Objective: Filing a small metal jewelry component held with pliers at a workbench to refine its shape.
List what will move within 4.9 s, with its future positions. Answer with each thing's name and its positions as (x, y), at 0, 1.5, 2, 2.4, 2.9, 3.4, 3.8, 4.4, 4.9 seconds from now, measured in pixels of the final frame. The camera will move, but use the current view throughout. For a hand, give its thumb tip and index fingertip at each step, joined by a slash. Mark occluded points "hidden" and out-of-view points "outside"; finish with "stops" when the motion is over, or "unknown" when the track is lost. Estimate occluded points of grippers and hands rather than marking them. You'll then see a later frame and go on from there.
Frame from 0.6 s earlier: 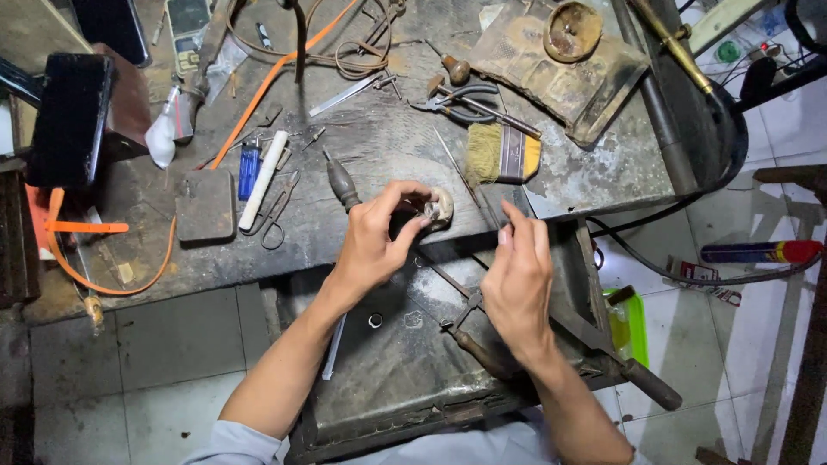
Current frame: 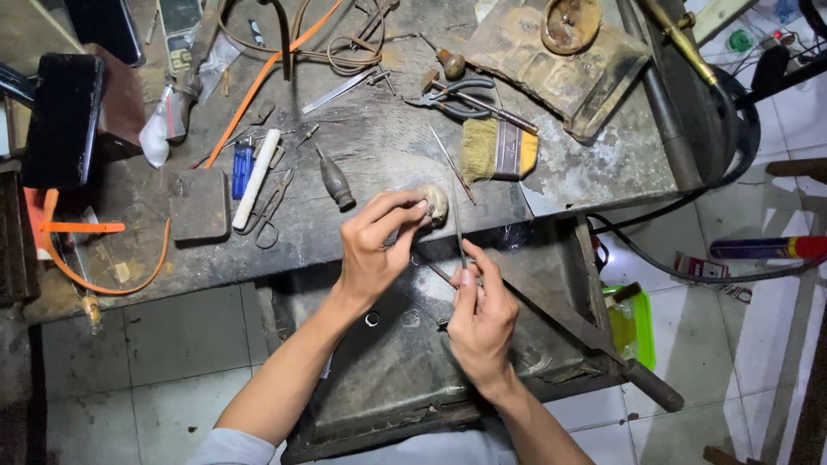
slim metal hand file: (460, 238) (430, 187) (431, 216) (429, 198) (431, 231) (433, 246) (431, 219) (433, 243) (431, 227)
left hand: (426, 213)/(427, 214) (419, 209)/(425, 221) (419, 210)/(423, 222) (419, 209)/(423, 221) (420, 209)/(424, 221) (420, 210)/(422, 222) (421, 210)/(423, 223) (406, 217)/(420, 219) (420, 208)/(423, 224)
right hand: (472, 275)/(466, 245) (430, 243)/(424, 217) (431, 266)/(425, 244) (426, 247)/(421, 219) (431, 281)/(427, 259) (434, 297)/(427, 272) (435, 273)/(428, 247) (435, 294)/(434, 265) (435, 276)/(427, 252)

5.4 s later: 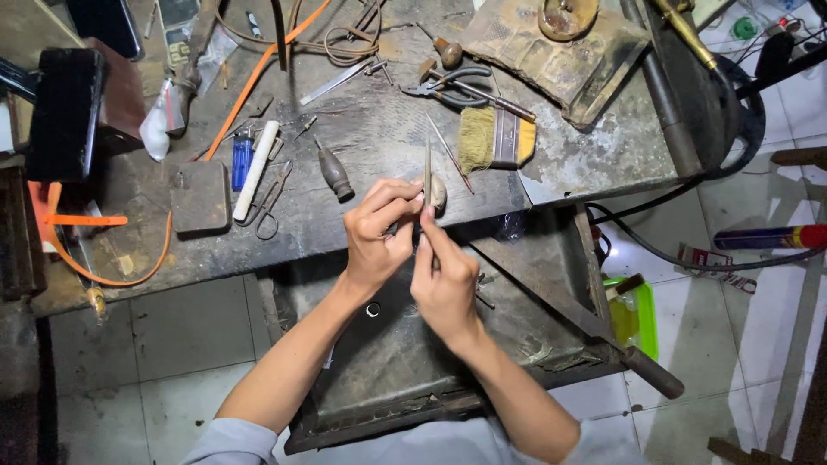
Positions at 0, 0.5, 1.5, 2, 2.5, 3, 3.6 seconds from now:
slim metal hand file: (428, 187) (422, 191) (420, 192) (433, 218) (421, 190) (426, 187) (426, 238)
right hand: (423, 236)/(418, 214) (430, 240)/(422, 215) (434, 242)/(422, 215) (442, 264)/(435, 240) (430, 243)/(423, 217) (431, 237)/(425, 212) (426, 288)/(425, 259)

